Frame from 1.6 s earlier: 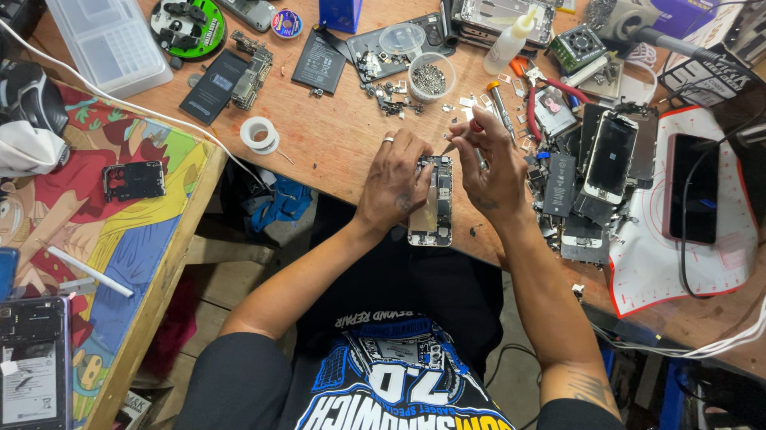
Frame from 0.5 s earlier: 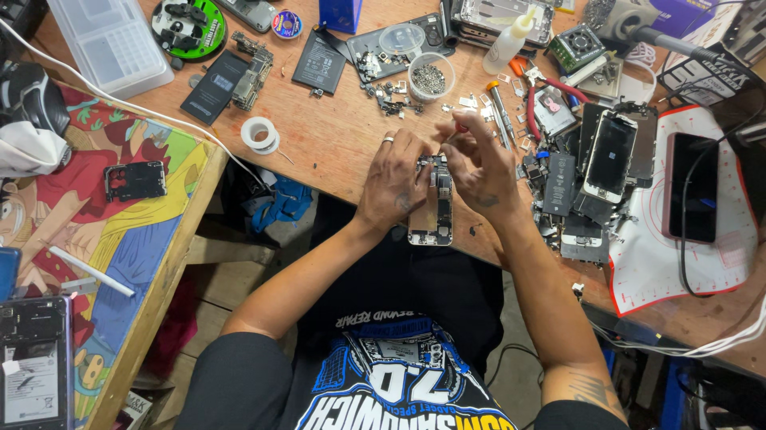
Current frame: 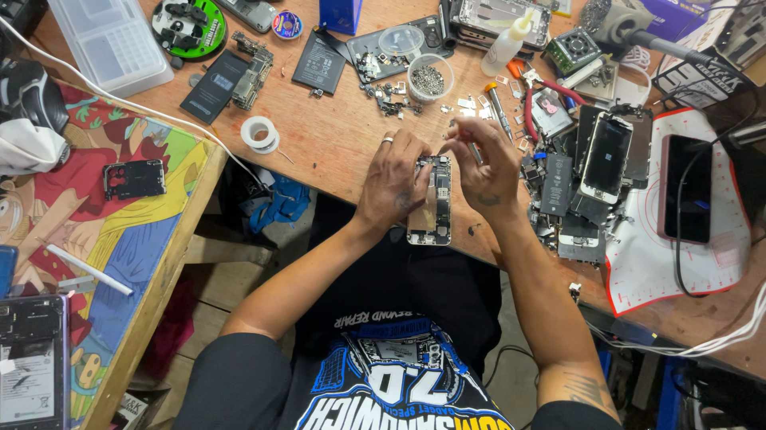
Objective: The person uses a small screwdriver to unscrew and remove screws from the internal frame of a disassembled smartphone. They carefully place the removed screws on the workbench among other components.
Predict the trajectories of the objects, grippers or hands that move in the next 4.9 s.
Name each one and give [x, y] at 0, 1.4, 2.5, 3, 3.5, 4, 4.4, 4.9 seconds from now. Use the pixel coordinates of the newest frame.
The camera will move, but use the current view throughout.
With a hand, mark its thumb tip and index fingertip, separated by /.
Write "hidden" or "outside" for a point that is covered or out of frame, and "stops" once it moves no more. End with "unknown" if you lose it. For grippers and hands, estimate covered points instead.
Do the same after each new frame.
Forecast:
small red-capped screwdriver: [455, 139] [462, 134] [477, 128] [484, 124] stops
left hand: [427, 167]/[425, 155] [427, 167]/[424, 157] [426, 167]/[425, 158] [436, 160]/[429, 160] [429, 158]/[433, 151] [427, 155]/[432, 151] [432, 143]/[423, 141] [433, 139]/[432, 137]
right hand: [448, 141]/[456, 115] [456, 137]/[478, 103] [481, 119]/[504, 92] [487, 117]/[515, 88] [487, 119]/[515, 89] [484, 120]/[515, 87] [485, 118]/[518, 86] [489, 119]/[522, 86]

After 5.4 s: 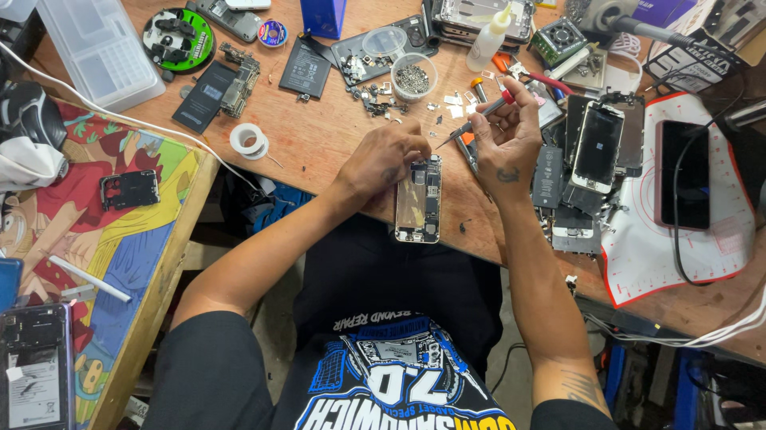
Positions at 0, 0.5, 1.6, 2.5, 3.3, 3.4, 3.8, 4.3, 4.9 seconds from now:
small red-capped screwdriver: [475, 121] [475, 120] [462, 124] stops
left hand: [421, 158]/[422, 158] [409, 159]/[422, 152] [405, 156]/[419, 142] [424, 156]/[422, 153] [420, 148]/[413, 149] [422, 148]/[413, 149] [419, 136]/[414, 140] [420, 140]/[415, 145] [418, 143]/[414, 141]
right hand: [475, 115]/[504, 80] [475, 116]/[505, 81] [456, 123]/[480, 88] stops

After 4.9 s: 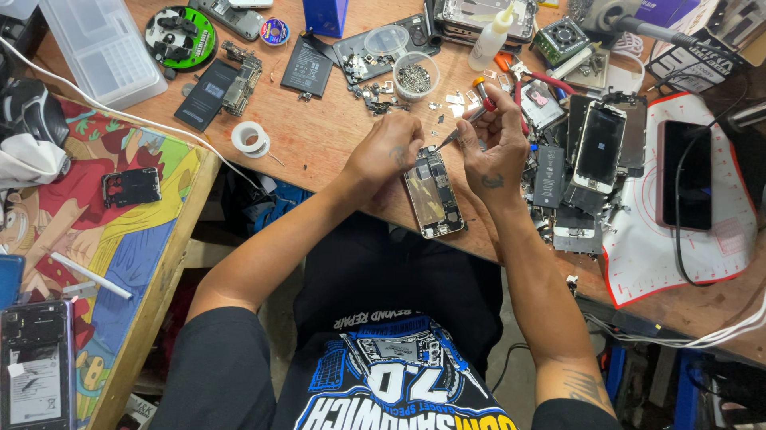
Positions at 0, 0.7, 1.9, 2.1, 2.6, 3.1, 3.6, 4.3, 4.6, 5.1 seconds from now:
small red-capped screwdriver: [466, 123] [466, 124] [470, 119] [472, 120] [462, 126] [454, 130] stops
opened smartphone frame with exposed logic board: [433, 192] [433, 193] [430, 192] [430, 192] [433, 192] [431, 192] [425, 192] [418, 193] stops
left hand: [420, 141]/[416, 139] [424, 151]/[423, 145] [415, 84]/[409, 92] [425, 144]/[422, 139] [425, 145]/[422, 144] stops
right hand: [460, 120]/[485, 86] [460, 121]/[485, 86] [468, 115]/[496, 82] [472, 117]/[500, 83] [458, 125]/[479, 92] [448, 124]/[469, 96] [447, 129]/[450, 101] [452, 129]/[458, 97] stops

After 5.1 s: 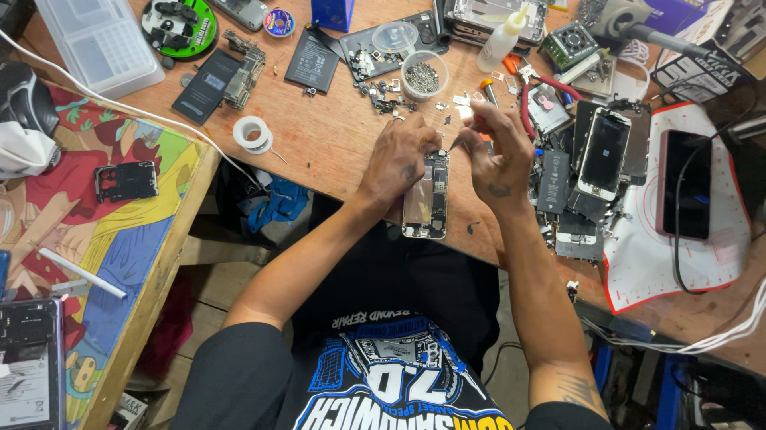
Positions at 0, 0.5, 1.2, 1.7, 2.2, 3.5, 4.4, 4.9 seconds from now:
left hand: [433, 144]/[437, 147] [429, 144]/[436, 147] [448, 156]/[443, 151] [437, 162]/[440, 139] stops
right hand: [464, 130]/[474, 100] [475, 126]/[493, 93] [480, 124]/[501, 92] [466, 131]/[483, 101] [448, 135]/[461, 109] [450, 133]/[465, 108] [446, 136]/[462, 103] [448, 135]/[465, 102]

